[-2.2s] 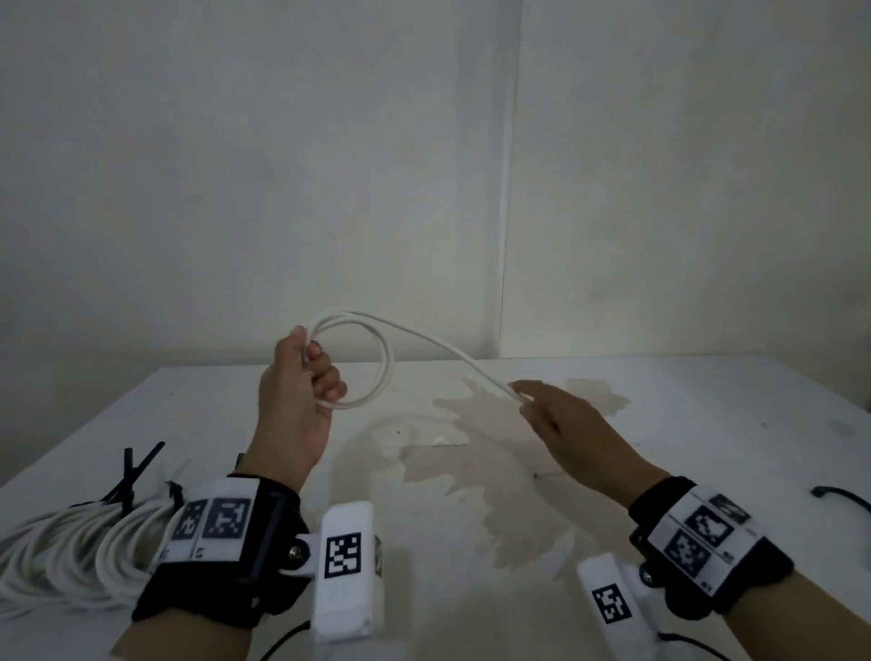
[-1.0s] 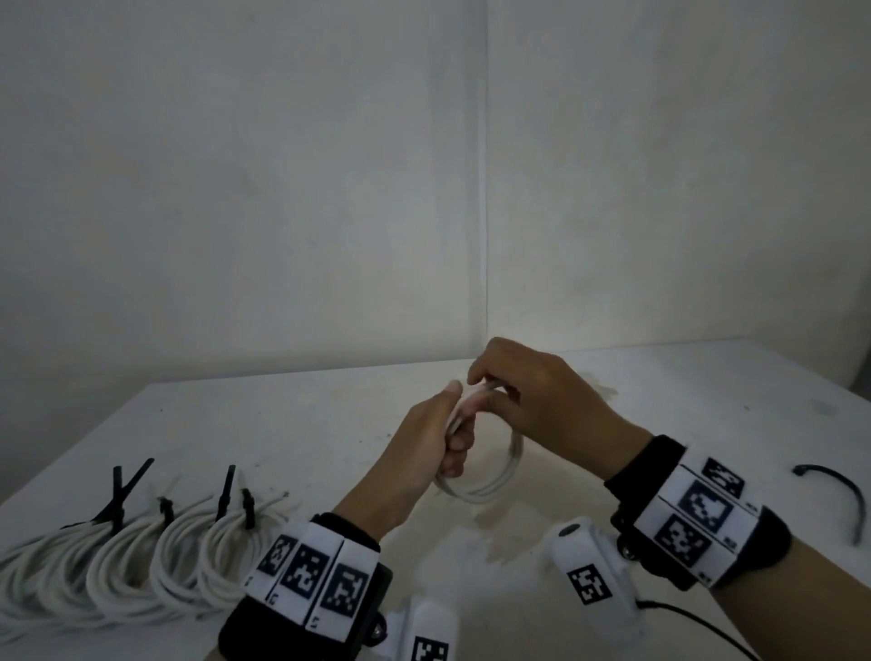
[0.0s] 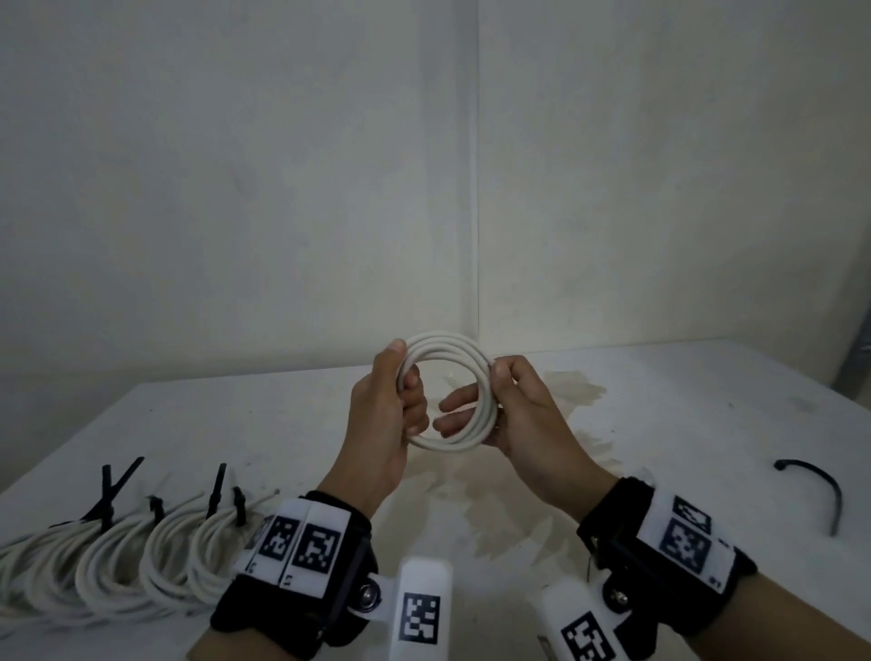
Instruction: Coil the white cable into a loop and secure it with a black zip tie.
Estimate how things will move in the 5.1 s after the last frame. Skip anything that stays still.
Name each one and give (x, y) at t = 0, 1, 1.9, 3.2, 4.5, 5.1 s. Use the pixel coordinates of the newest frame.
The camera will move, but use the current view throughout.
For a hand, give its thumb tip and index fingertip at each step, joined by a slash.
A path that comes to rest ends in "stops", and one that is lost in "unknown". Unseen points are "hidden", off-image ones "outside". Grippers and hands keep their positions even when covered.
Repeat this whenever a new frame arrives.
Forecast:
white cable: (448, 391) (476, 424) (466, 425) (485, 463) (564, 443) (660, 471)
left hand: (401, 341)/(407, 382) (441, 366)/(442, 416) (420, 362)/(422, 408) (473, 387)/(460, 430) (548, 396)/(557, 400) (633, 407)/(634, 442)
right hand: (494, 360)/(476, 381) (494, 365)/(490, 390) (474, 397)/(466, 411) (482, 375)/(466, 390) (577, 387)/(548, 374) (661, 408)/(627, 397)

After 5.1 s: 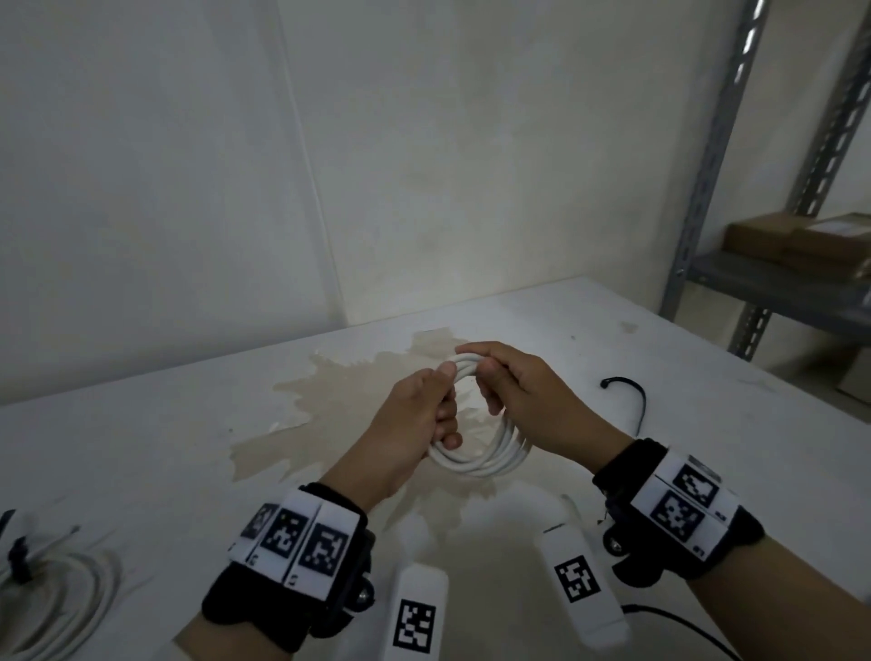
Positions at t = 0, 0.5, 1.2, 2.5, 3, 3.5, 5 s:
white cable: (479, 417) (485, 400) (403, 404) (288, 426) (303, 427) (307, 433) (296, 434)
black zip tie: (637, 390) (637, 390) (479, 363) (267, 414) (252, 401) (271, 381) (254, 373)
left hand: (451, 359)/(450, 395) (454, 351)/(454, 385) (370, 360)/(369, 392) (248, 380)/(268, 365) (267, 376)/(291, 380) (265, 374)/(282, 402) (267, 360)/(295, 402)
right hand: (478, 355)/(450, 350) (617, 389)/(632, 376) (493, 374)/(489, 367) (288, 422)/(276, 426) (260, 424)/(239, 427) (282, 386)/(280, 408) (276, 387)/(273, 414)

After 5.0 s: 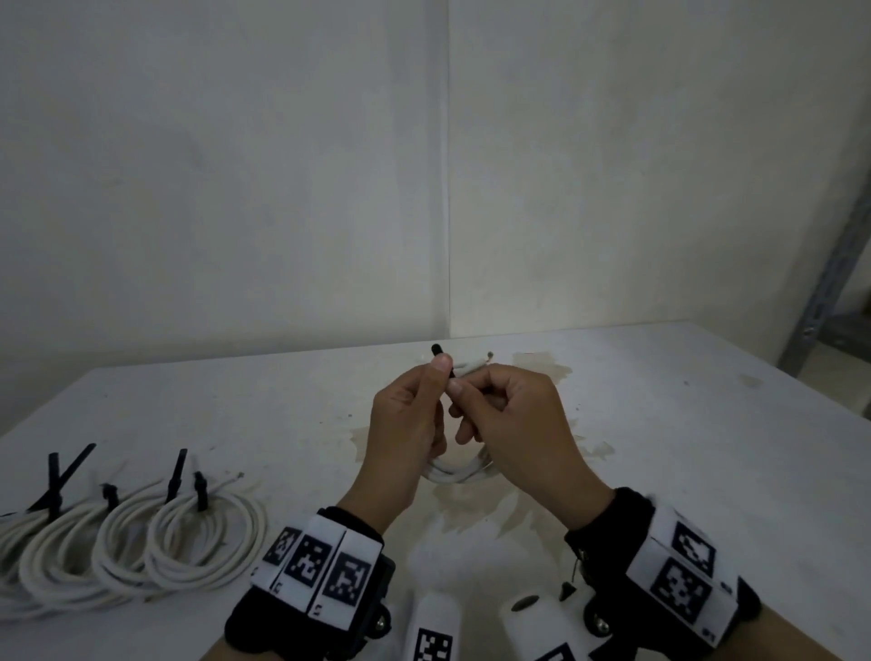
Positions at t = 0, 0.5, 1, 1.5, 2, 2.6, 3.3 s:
white cable: (459, 425) (462, 446) (475, 465) (473, 461) (456, 451) (396, 461) (276, 519)
black zip tie: (442, 365) (455, 396) (485, 358) (478, 346) (466, 335) (383, 362) (260, 438)
left hand: (442, 356)/(460, 397) (454, 371)/(465, 408) (473, 382)/(479, 413) (476, 395)/(488, 411) (463, 380)/(473, 397) (357, 422)/(375, 417) (235, 485)/(241, 518)
right hand: (448, 381)/(449, 404) (464, 354)/(455, 364) (498, 304)/(488, 324) (468, 346)/(473, 373) (462, 335)/(459, 358) (403, 381)/(387, 410) (293, 442)/(305, 410)

